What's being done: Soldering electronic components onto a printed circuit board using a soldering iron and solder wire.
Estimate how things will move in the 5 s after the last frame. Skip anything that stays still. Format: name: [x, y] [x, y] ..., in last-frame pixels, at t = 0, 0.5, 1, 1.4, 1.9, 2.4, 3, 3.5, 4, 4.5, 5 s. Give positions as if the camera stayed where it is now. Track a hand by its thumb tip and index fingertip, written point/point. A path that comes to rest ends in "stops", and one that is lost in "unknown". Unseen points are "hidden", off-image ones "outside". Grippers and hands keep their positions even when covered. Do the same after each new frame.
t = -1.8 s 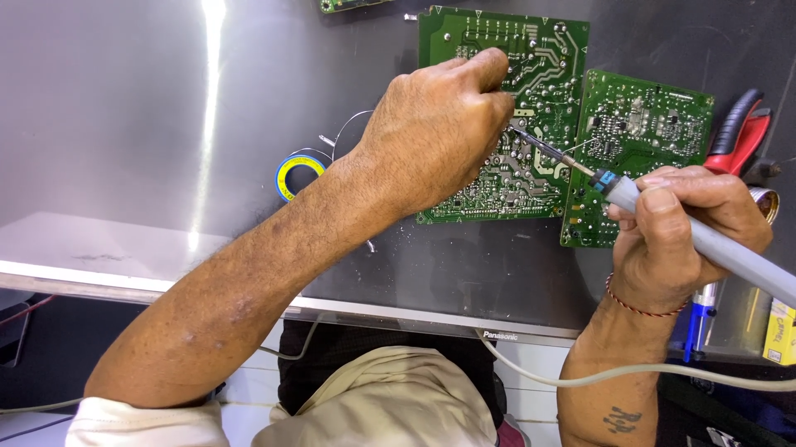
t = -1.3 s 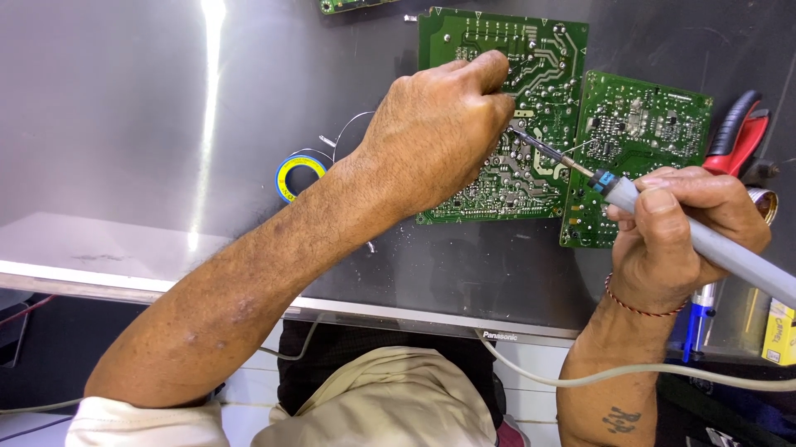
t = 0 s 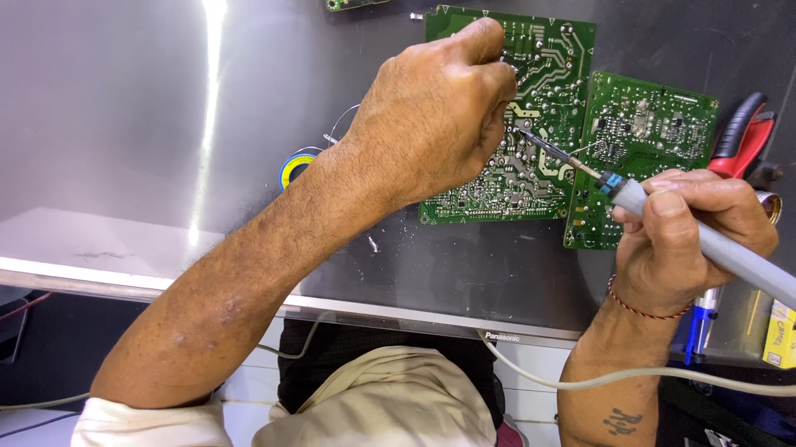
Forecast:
thin silver solder wire: [341, 117] [343, 121] [351, 118] [356, 116] stops
left hand: [487, 98]/[482, 111] [473, 97]/[492, 96] [494, 94]/[496, 94] [496, 98]/[497, 102] [469, 100]/[485, 105] [468, 103]/[483, 113] [483, 98]/[485, 114] [490, 100]/[485, 115] [490, 104]/[483, 119] [488, 105]/[485, 119] [499, 108]/[486, 119]
right hand: [664, 189]/[665, 195] [664, 186]/[664, 194] [667, 187]/[665, 193] [682, 189]/[678, 198] [676, 185]/[673, 194] [675, 186]/[674, 192] stops

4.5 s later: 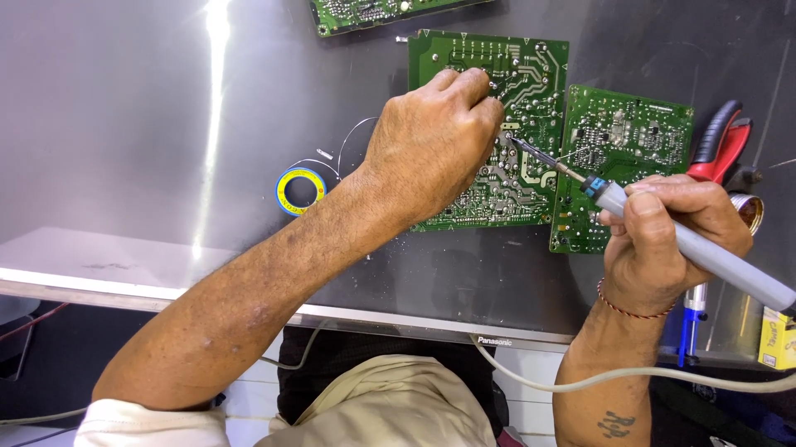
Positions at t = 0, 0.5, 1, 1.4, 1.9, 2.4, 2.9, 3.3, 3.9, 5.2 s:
left hand: [471, 119]/[468, 132] [481, 121]/[469, 132] [481, 120]/[470, 133] [489, 117]/[470, 131] [486, 120]/[471, 129] [469, 127]/[470, 137] [477, 124]/[473, 134] [487, 129]/[474, 135] [454, 130]/[469, 137] [474, 116]/[475, 124]

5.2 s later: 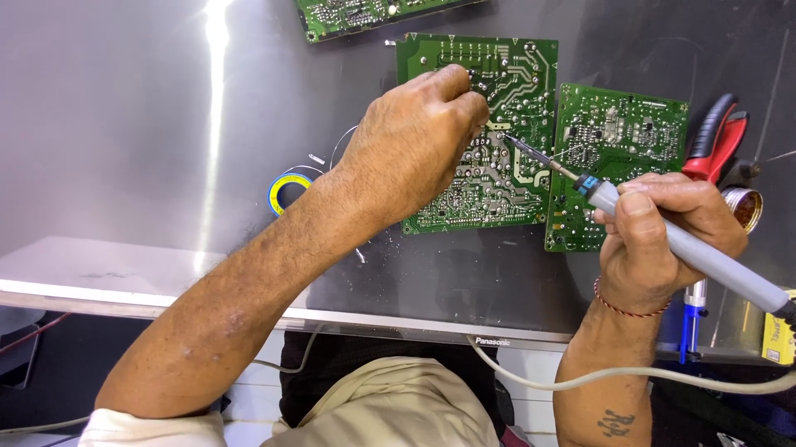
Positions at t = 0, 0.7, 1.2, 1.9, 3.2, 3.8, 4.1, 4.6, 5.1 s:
left hand: [463, 118]/[465, 126] [478, 113]/[465, 121] [473, 116]/[459, 130] [431, 135]/[458, 132] stops

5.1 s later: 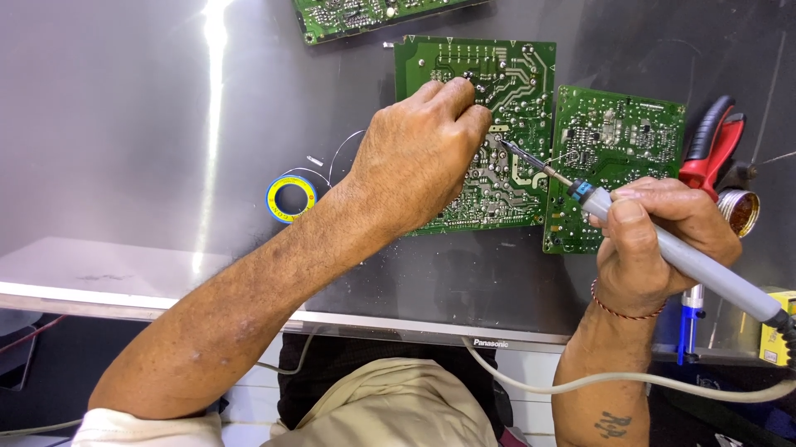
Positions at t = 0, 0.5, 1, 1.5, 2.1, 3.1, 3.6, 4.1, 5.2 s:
thin silver solder wire: [343, 142] [343, 141] [342, 141] [326, 139] [283, 129] [289, 128] [289, 128] [289, 128] [300, 135]
left hand: [435, 138]/[458, 139] [434, 139]/[459, 139] [434, 135]/[455, 136] [467, 94]/[472, 85] [449, 119]/[450, 76] [447, 135]/[453, 87] [449, 129]/[452, 87] [451, 127]/[453, 88] [485, 101]/[432, 123]

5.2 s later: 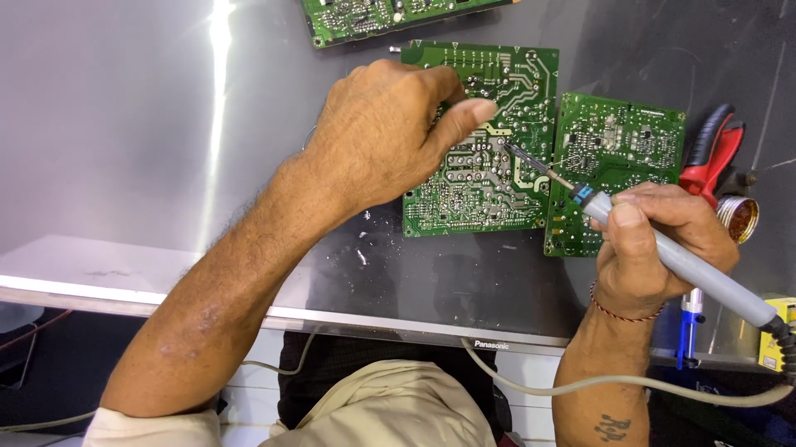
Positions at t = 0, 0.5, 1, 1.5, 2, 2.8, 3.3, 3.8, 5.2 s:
thin silver solder wire: [308, 135] [326, 134] [341, 133] [338, 151] [344, 156] stops
left hand: [490, 105]/[437, 126] [473, 127]/[472, 110] [438, 143]/[488, 115] [481, 116]/[463, 122] [479, 119]/[458, 137] [485, 127]/[467, 136] [485, 129]/[471, 131] stops

